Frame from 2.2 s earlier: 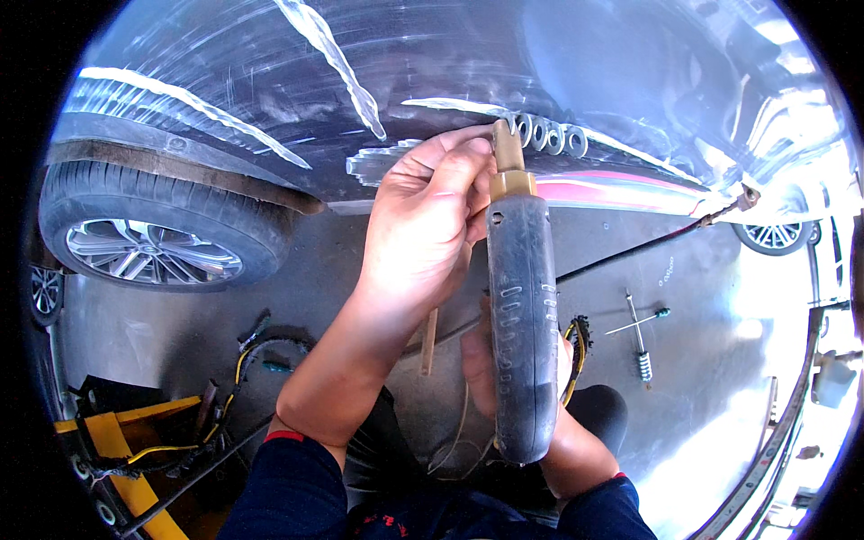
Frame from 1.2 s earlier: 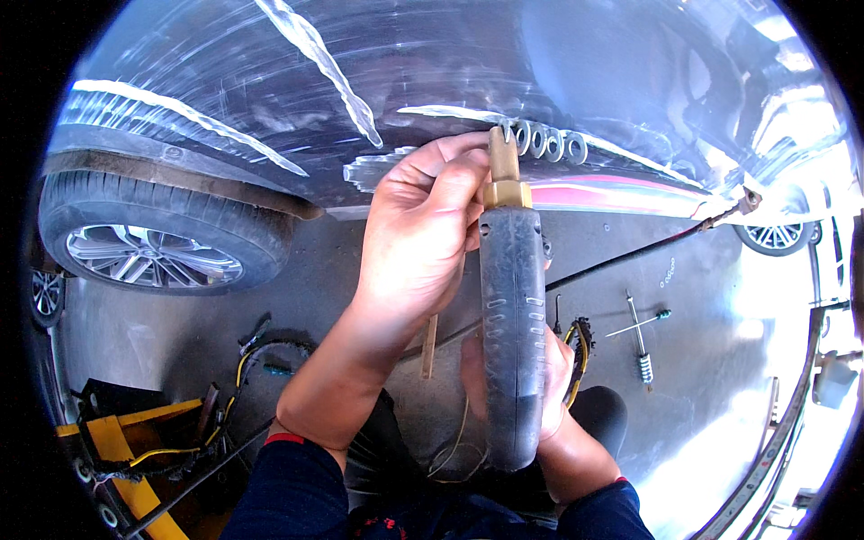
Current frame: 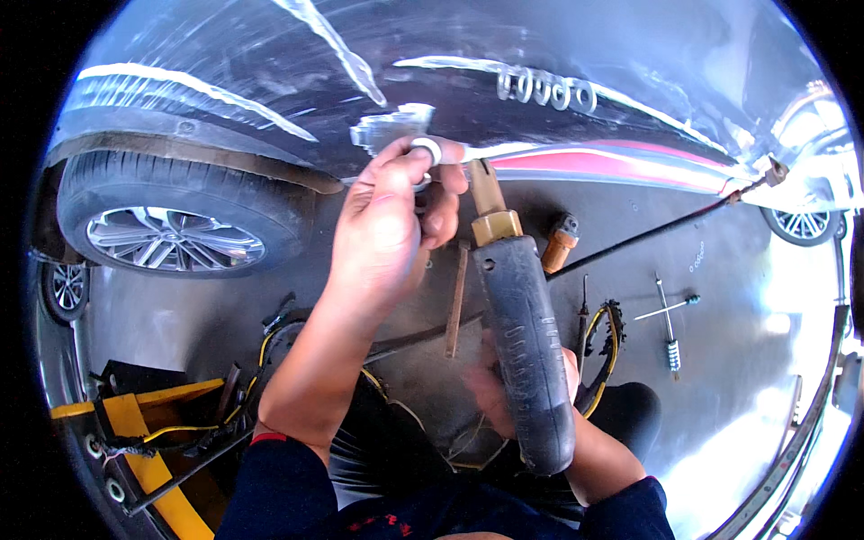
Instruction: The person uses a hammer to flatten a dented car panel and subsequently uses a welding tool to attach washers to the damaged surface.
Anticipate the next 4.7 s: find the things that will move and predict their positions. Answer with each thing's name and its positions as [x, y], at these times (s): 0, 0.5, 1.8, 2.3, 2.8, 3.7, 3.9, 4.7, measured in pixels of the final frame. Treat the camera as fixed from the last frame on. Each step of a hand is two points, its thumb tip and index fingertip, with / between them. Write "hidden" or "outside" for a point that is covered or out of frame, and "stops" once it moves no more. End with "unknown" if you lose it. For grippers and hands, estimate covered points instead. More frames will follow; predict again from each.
black spot welding gun with brass tip: [521, 331] [522, 323] [526, 279] [525, 280] [512, 283] [514, 291] [528, 314] [528, 308]
metal washer: [424, 151] [434, 146] [486, 79] stops
metal washer: hidden hidden hidden hidden hidden [424, 164] [430, 142] [441, 127]
left hand: [420, 155]/[456, 155] [417, 149]/[464, 153] [466, 96]/[482, 111] [470, 99]/[489, 115] [462, 101]/[489, 105] [420, 159]/[437, 134] [421, 147]/[438, 131] [419, 120]/[454, 122]
right hand: [469, 382]/[487, 354] [476, 380]/[488, 343] [485, 320]/[492, 289] [468, 321]/[486, 288] [462, 332]/[484, 290] [467, 333]/[491, 297] [473, 348]/[495, 325] [461, 356]/[479, 334]

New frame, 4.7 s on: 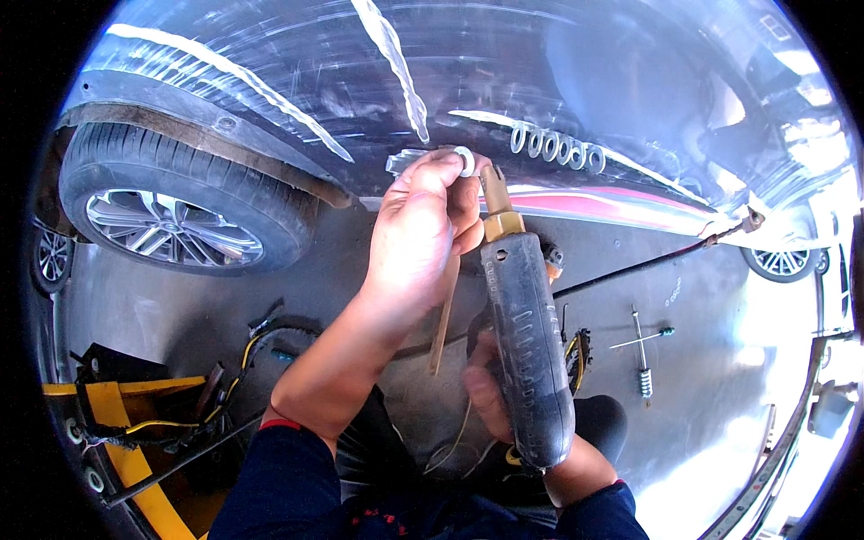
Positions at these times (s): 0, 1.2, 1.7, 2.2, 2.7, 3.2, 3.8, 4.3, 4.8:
black spot welding gun with brass tip: [525, 331] [537, 323] [524, 307] [521, 309] [514, 312] [516, 358] [506, 365] [521, 353] [528, 334]
metal washer: [462, 161] [491, 159] [511, 133] stops
metal washer: hidden hidden hidden hidden hidden hidden [448, 204] [465, 208] [487, 161]
left hand: [452, 156]/[481, 162] [465, 161]/[506, 181] [490, 153]/[523, 163] [487, 154]/[524, 158] [480, 167]/[495, 196] [458, 220]/[478, 195] [441, 195]/[461, 186] [439, 198]/[484, 190] [453, 165]/[479, 159]
right hand: [463, 370]/[480, 351] [467, 373]/[483, 339] [462, 338]/[487, 317] [464, 348]/[487, 324] [459, 357]/[480, 322] [464, 383]/[494, 358] [458, 405]/[477, 377] [459, 406]/[464, 375] [456, 383]/[468, 351]

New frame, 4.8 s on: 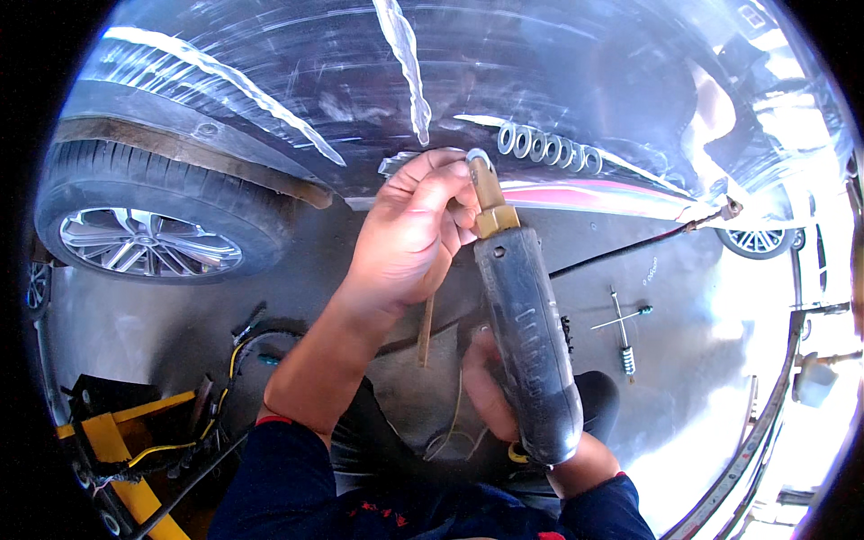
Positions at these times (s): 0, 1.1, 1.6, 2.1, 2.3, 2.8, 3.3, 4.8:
black spot welding gun with brass tip: [524, 327] [497, 309] [489, 313] [457, 374] [458, 405] [450, 405] stops
metal washer: [478, 161] [493, 134] [478, 131] hidden hidden hidden hidden [480, 135]
long green-handled screwdriver: [626, 317] [626, 317] [626, 317] [626, 317] [626, 317] [626, 317] [626, 317] [633, 207]
left hand: [447, 166]/[472, 160] [472, 146]/[500, 150] [455, 148]/[481, 155] [390, 129]/[428, 131] [349, 125]/[390, 107] [429, 222]/[429, 213] [496, 367]/[495, 359] [375, 249]/[377, 259]
right hand: [456, 379]/[465, 347] [438, 345]/[458, 314] [452, 336]/[472, 314] [474, 382]/[467, 366] [476, 411]/[467, 400] [488, 376]/[484, 371] [609, 309]/[605, 313] [703, 231]/[688, 226]

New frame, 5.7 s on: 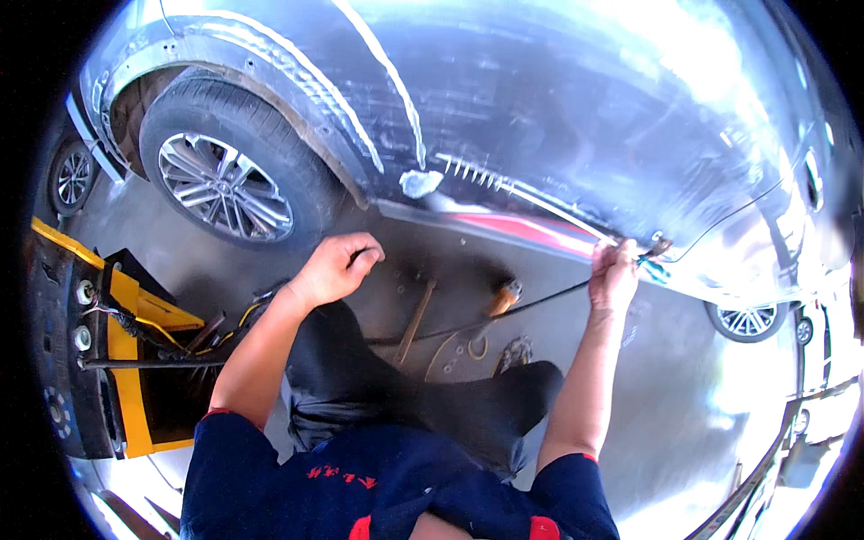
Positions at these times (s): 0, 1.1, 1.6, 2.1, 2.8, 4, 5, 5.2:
long green-handled screwdriver: [574, 220] [532, 200] [506, 186] stops
left hand: [374, 252]/[379, 256] [393, 257]/[397, 264] [392, 182]/[406, 193] [383, 144]/[395, 158] [335, 346]/[332, 344] [345, 418]/[345, 411] [349, 376]/[349, 369] [345, 370]/[345, 363]
right hand: [632, 241]/[619, 239] [564, 204]/[546, 213] [525, 187]/[506, 199] [484, 249]/[475, 256] [519, 323]/[514, 330] [509, 363]/[511, 364] [495, 446]/[501, 448] [502, 458]/[508, 464]

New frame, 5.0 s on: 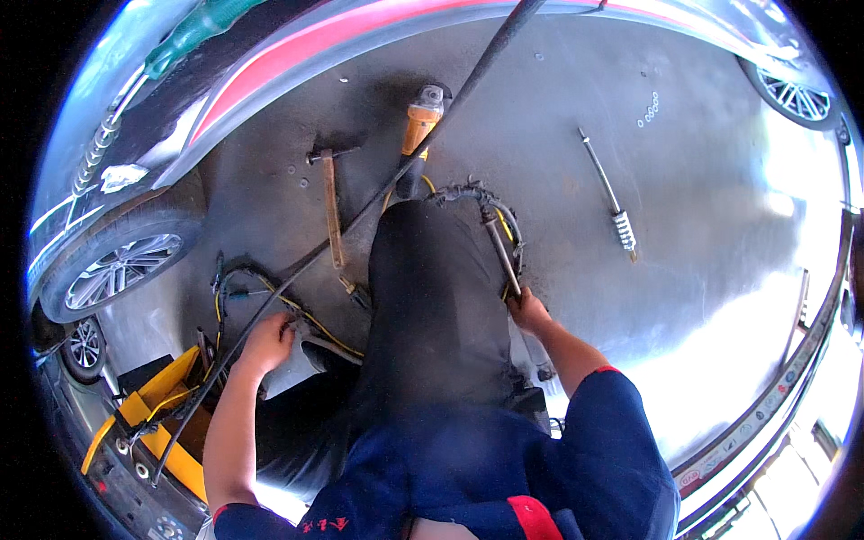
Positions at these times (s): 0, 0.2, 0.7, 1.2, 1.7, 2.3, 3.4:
steel slide hammer with hook: [506, 266] [513, 288] [653, 247] [144, 341] [254, 277] [243, 301] [249, 364]
left hand: [289, 330]/[290, 318] [283, 325]/[284, 314] [307, 305]/[304, 286] [326, 408]/[279, 367] [396, 472]/[366, 445] [382, 477]/[364, 463] [381, 501]/[370, 490]
right hand: [510, 298]/[521, 295] [519, 316]/[532, 316] [566, 265]/[577, 291] [174, 404]/[231, 419] [241, 424]/[254, 425] [240, 406]/[244, 403] [258, 467]/[258, 459]

